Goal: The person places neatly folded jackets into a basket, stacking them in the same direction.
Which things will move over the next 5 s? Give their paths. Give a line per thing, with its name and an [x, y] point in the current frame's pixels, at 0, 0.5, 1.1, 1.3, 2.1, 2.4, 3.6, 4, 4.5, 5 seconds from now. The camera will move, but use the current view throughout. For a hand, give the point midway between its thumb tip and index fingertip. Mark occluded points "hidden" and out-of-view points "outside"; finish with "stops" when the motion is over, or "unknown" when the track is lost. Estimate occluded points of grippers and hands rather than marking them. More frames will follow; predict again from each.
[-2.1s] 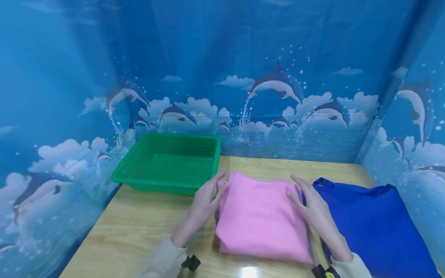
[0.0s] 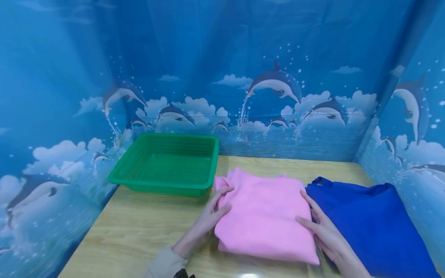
folded pink jacket: [265, 215] [267, 206] [253, 185] [236, 174] [172, 146] [168, 152] [171, 160] stops
left hand: [232, 195] [233, 186] [215, 165] [198, 154] [140, 132] [139, 140] [145, 162] [143, 157] [173, 153] [220, 167]
right hand: [299, 203] [309, 195] [298, 175] [282, 164] [207, 142] [199, 149] [185, 174] [184, 172] [207, 161] [252, 167]

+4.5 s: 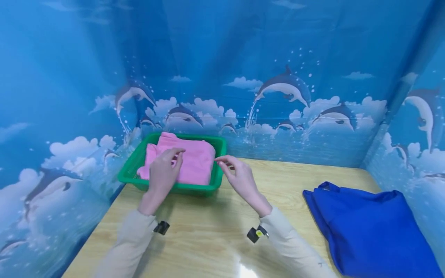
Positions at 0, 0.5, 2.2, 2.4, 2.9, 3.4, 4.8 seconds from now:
folded blue jacket: [378, 234] [378, 234] [373, 234] [373, 234] [367, 233] [355, 229] [314, 222]
left hand: [183, 152] [229, 168] [332, 215] [337, 217] [333, 216] [322, 211] [282, 203]
right hand: [216, 161] [261, 169] [403, 226] [401, 227] [396, 227] [383, 222] [345, 216]

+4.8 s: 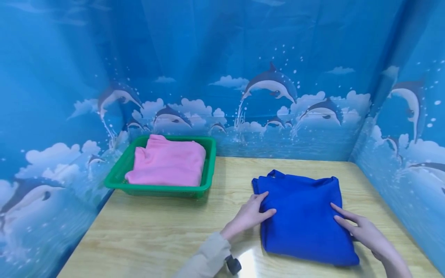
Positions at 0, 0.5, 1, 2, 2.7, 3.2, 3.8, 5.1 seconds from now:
folded blue jacket: [304, 218] [288, 217] [270, 216] [266, 215] [269, 207] [267, 198] [218, 168] [167, 157]
left hand: [272, 201] [256, 200] [239, 200] [233, 199] [235, 188] [229, 175] [179, 148] [140, 150]
right hand: [334, 211] [317, 211] [299, 211] [296, 209] [305, 198] [305, 187] [255, 156] [187, 156]

